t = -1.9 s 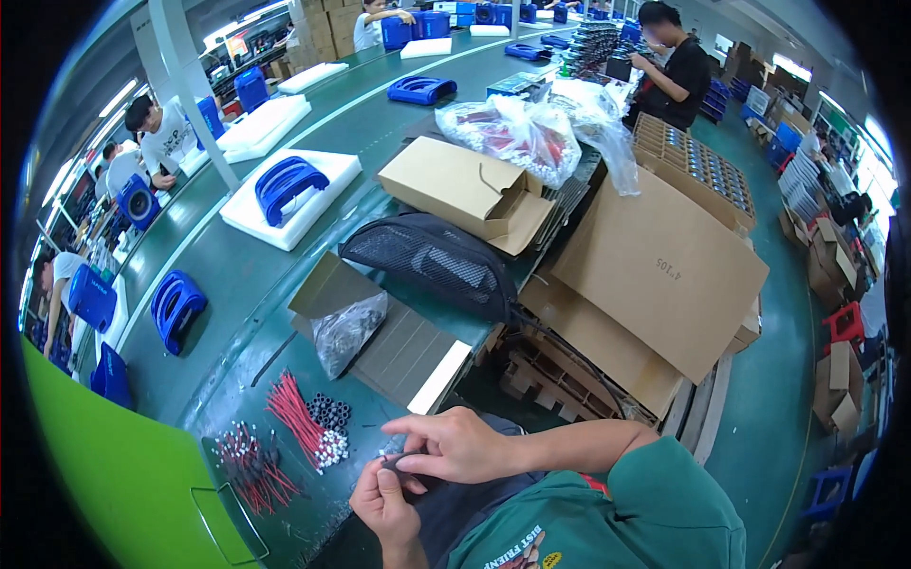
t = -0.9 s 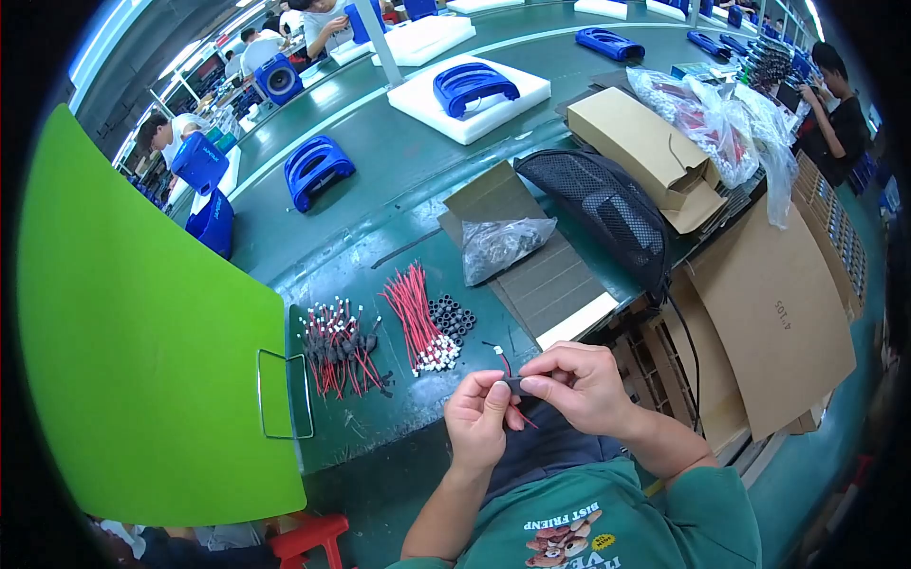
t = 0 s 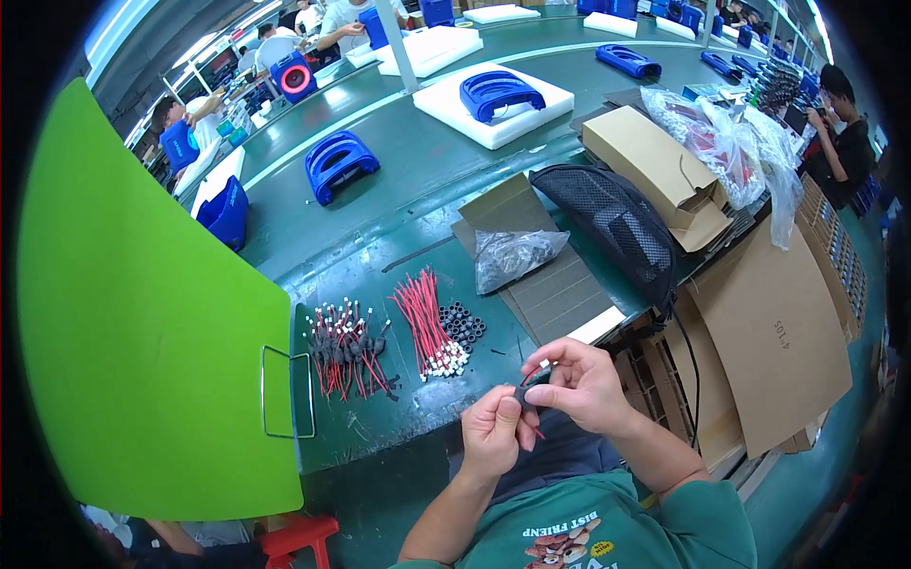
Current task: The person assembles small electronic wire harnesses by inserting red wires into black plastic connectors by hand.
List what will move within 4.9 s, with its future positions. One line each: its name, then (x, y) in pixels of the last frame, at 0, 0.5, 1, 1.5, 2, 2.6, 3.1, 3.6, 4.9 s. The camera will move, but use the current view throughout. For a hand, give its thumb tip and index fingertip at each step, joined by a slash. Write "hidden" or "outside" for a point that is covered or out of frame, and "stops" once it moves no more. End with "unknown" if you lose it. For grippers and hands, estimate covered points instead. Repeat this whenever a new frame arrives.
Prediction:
red wire harness with black foam wrap: (524, 394) (520, 399) (518, 395) (511, 402) (351, 400) hidden hidden hidden hidden
red wire with white connector: hidden hidden hidden hidden hidden hidden (417, 348) (495, 387) (509, 375)
left hand: (509, 395)/(533, 402) (517, 406)/(528, 416) (504, 398)/(519, 417) (499, 413)/(518, 428) (348, 380)/(352, 385) (386, 364)/(373, 365) (424, 378)/(416, 376) (481, 425)/(477, 421) (494, 361)/(498, 361)
right hand: (534, 387)/(535, 360) (524, 406)/(521, 402) (518, 393)/(523, 401) (504, 403)/(510, 407) unknown

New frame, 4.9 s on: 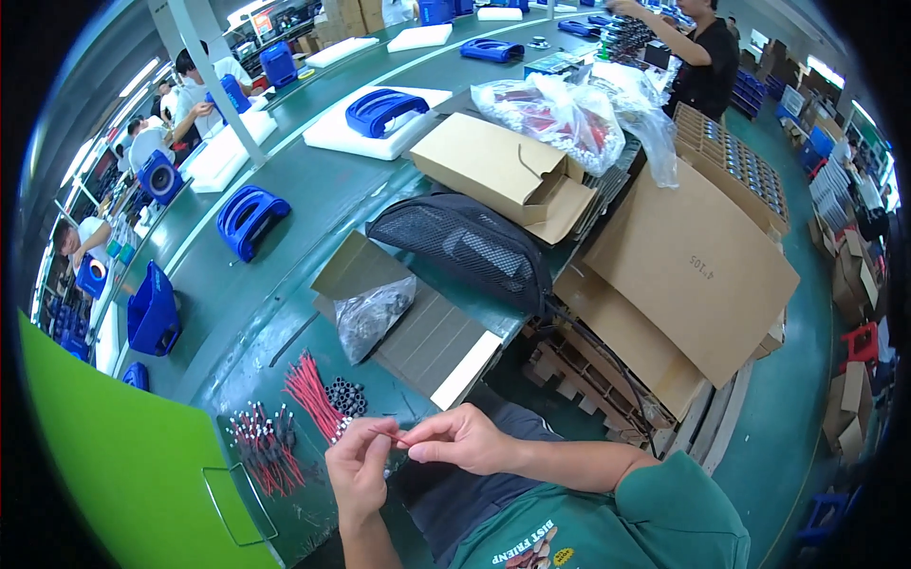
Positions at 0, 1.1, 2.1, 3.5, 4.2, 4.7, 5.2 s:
red wire with white connector: (400, 438) (407, 442) (439, 455) (422, 447) stops
small black ring: hidden (414, 444) (444, 462) (422, 442) (419, 441) (418, 445) (422, 452)
left hand: (380, 430)/(385, 428) (393, 443)/(389, 430) (430, 460)/(435, 457) (406, 447)/(408, 443) (407, 450)/(413, 437) (411, 452)/(415, 437) (414, 456)/(419, 441)
right hand: (415, 448)/(402, 443) (420, 445)/(424, 454) (434, 413)/(423, 418) (439, 451)/(437, 446) (434, 455)/(425, 450) (430, 456)/(425, 448) (426, 451)/(418, 436)

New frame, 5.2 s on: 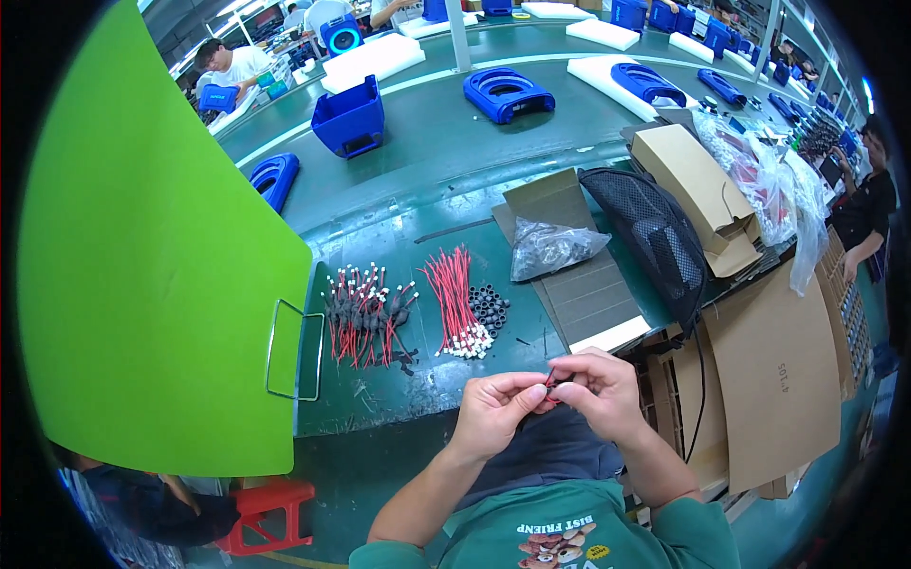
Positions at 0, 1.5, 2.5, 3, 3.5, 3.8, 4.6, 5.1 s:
red wire with white connector: (551, 385) (566, 361) (554, 344) (553, 309) (574, 345) (585, 364) (572, 352) (571, 358)
small black ring: (551, 387) (570, 374) (555, 347) (554, 311) (574, 345) (582, 366) (572, 353) (570, 359)
dark foam tape strip: (585, 331) (585, 331) (585, 331) (589, 331) (593, 331) (594, 331) (634, 342) (600, 422)
left hand: (540, 387)/(551, 376) (558, 385)/(570, 372) (551, 348)/(555, 350) (553, 312)/(557, 314) (569, 343)/(571, 339) (574, 376)/(574, 368) (567, 362)/(571, 360) (560, 366)/(565, 352)
right hand: (558, 387)/(559, 370) (598, 393)/(599, 386) (594, 349)/(594, 340) (578, 345)/(585, 338) (584, 332)/(591, 329) (585, 326)/(589, 325) (658, 344)/(651, 344) (598, 380)/(591, 404)

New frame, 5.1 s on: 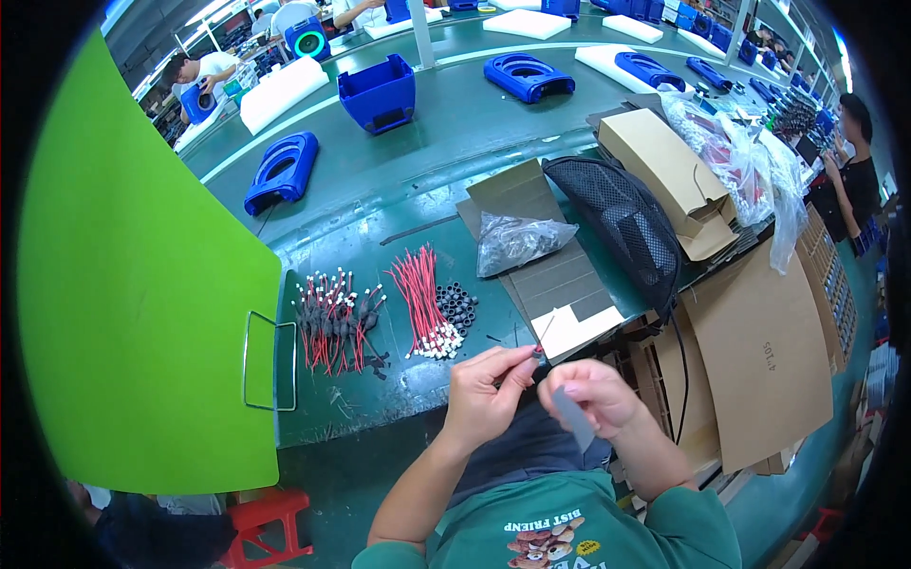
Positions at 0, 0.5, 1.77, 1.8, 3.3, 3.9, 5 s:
red wire with white connector: (539, 354) (548, 383) (515, 376) (515, 375) (527, 384) (530, 388) (343, 327)
small black ring: (538, 356) (547, 384) hidden hidden hidden hidden hidden
dark foam tape strip: (574, 417) (550, 415) (536, 396) (538, 393) (530, 382) (524, 394) (343, 326)
left hand: (529, 363)/(533, 349) (532, 389)/(545, 374) (514, 389)/(520, 391) (513, 388)/(520, 391) (521, 383)/(533, 386) (526, 395)/(533, 403) (350, 331)/(345, 337)
right hand: (568, 375)/(563, 399) (537, 389)/(562, 475) (545, 389)/(544, 359) (547, 387)/(547, 356) (538, 382)/(542, 352) (535, 391)/(526, 379) (483, 353)/(483, 337)

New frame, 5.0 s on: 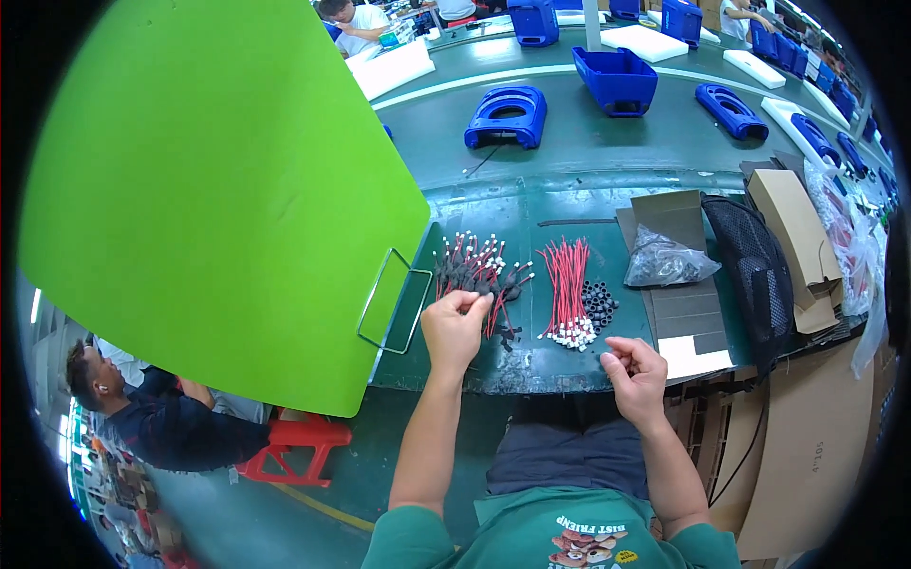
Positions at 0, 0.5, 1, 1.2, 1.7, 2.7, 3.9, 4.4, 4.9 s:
red wire with white connector: hidden hidden (539, 313) (599, 355) (680, 365) (640, 394) (640, 403) (637, 397) (638, 392)
small black ring: hidden hidden hidden hidden hidden (634, 360) (628, 407) (624, 393) (624, 393)
left hand: (491, 294)/(482, 299) (527, 317)/(523, 317) (546, 356)/(541, 353) (587, 396)/(584, 391) (620, 312)/(619, 297) (629, 358)/(633, 350) (620, 400)/(625, 402) (613, 387)/(618, 390) (613, 383)/(618, 386)
right hand: (608, 354)/(613, 339) (605, 356)/(608, 344) (589, 371)/(582, 369) (593, 364)/(576, 362) (687, 353)/(672, 337) (641, 395)/(632, 401) (679, 392)/(674, 393) (647, 411)/(657, 413) (643, 412)/(653, 416)

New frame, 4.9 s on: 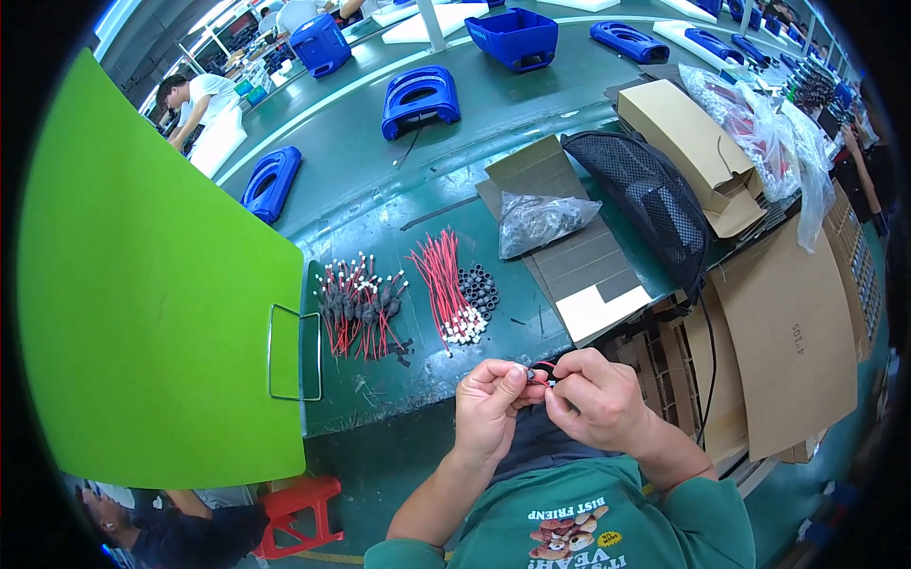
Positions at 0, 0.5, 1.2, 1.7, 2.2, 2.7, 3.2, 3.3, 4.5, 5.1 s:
red wire with white connector: (542, 370) (544, 373) (541, 375) (556, 397) (556, 402) (559, 405) (555, 409) (520, 373) (549, 384) (554, 380)
small black ring: (530, 374) (533, 373) (537, 376) hidden hidden hidden hidden (527, 382) hidden (547, 394)
left hand: (514, 368)/(521, 369) (522, 368)/(528, 368) (524, 376)/(538, 365) (548, 392)/(558, 390) (555, 411)/(566, 404) (552, 406)/(568, 398) (548, 402)/(562, 399) (532, 383)/(549, 378) (546, 393)/(548, 384) (539, 399)/(547, 398)
right hand: (555, 388)/(565, 390) (555, 389)/(562, 389) (552, 388)/(553, 372) (552, 367)/(552, 367) (561, 349)/(558, 357) (556, 348)/(553, 355) (538, 353)/(536, 358) (557, 340)/(552, 344) (546, 369)/(545, 368) (557, 367)/(552, 375)

